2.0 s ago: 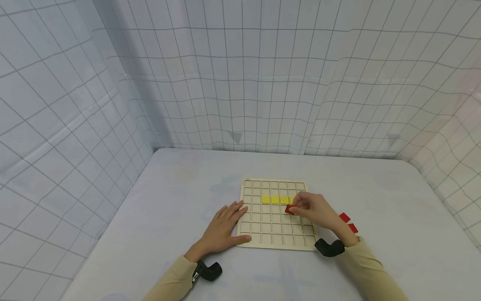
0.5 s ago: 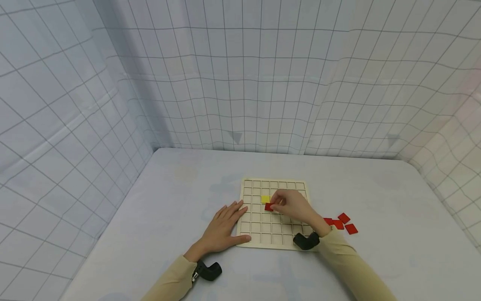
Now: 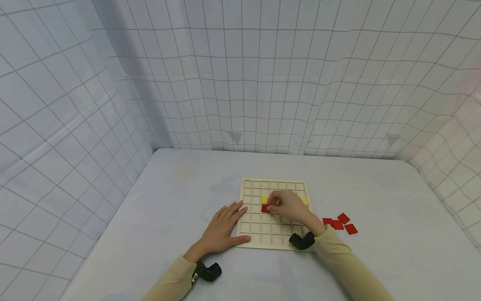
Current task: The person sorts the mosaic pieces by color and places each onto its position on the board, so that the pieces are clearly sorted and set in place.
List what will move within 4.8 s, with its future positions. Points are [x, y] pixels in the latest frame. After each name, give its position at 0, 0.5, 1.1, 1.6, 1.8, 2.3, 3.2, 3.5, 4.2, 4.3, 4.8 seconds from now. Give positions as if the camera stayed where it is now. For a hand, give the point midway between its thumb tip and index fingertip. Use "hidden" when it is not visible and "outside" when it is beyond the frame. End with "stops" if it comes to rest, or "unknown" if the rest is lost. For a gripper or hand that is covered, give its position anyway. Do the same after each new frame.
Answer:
right hand: [260, 207] [259, 207] [259, 206] [259, 206] [259, 206] [260, 207] [272, 206] [279, 206] [296, 207] [298, 207] [310, 210]

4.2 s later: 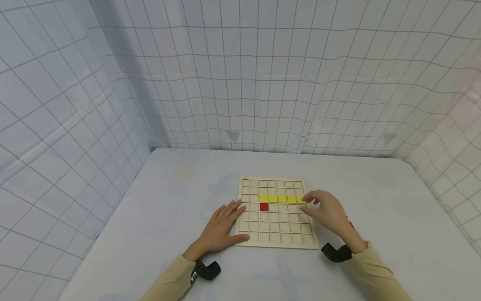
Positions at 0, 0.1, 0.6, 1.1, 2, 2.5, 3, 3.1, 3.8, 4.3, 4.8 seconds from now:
right hand: [294, 205] [296, 205] [308, 208] [311, 217] [313, 222] stops

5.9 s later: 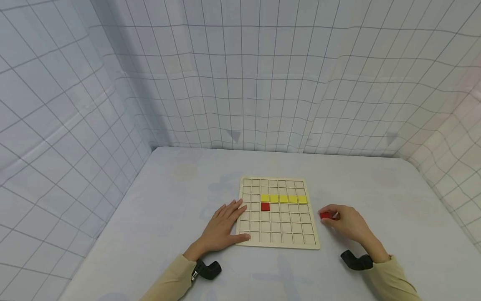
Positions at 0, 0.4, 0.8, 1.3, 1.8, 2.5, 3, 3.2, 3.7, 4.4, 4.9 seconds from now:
red square mosaic tile: [325, 215] [323, 214] [318, 211] [308, 209] [297, 206] [284, 205] [279, 204] [277, 205] stops
right hand: [313, 217] [314, 215] [310, 213] [300, 211] [290, 209] [277, 207] [273, 206] [271, 206] stops

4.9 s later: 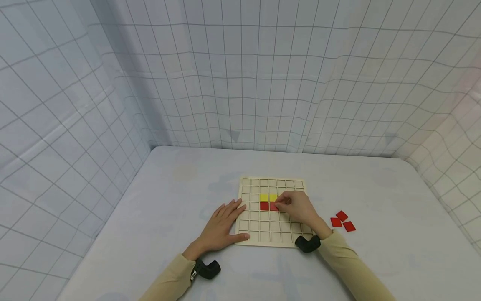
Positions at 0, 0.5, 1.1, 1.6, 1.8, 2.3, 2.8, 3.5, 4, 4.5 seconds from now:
right hand: [267, 205] [268, 205] [269, 206] [274, 208] [278, 209] [293, 209] [314, 208] [322, 215] [332, 216] [333, 217]

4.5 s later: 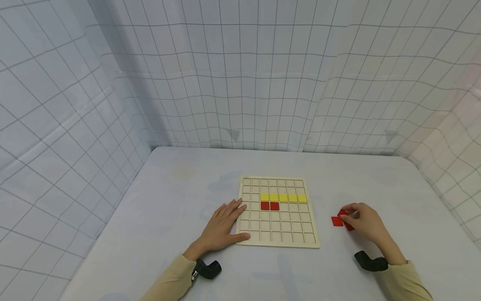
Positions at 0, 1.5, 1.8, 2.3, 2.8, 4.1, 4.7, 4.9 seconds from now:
red square mosaic tile: [343, 213] [340, 210] [335, 207] [321, 204] [306, 202] [288, 204] [285, 206] [285, 206]
right hand: [334, 216] [333, 212] [330, 209] [316, 206] [301, 203] [283, 203] [280, 205] [279, 205]

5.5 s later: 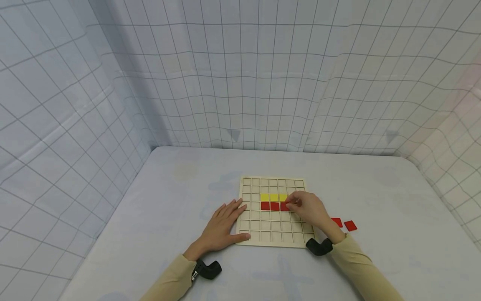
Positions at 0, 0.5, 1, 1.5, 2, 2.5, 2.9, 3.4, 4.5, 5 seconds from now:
right hand: [278, 205] [278, 206] [278, 207] [287, 208] [303, 210] [316, 217] [322, 221] [326, 224] stops

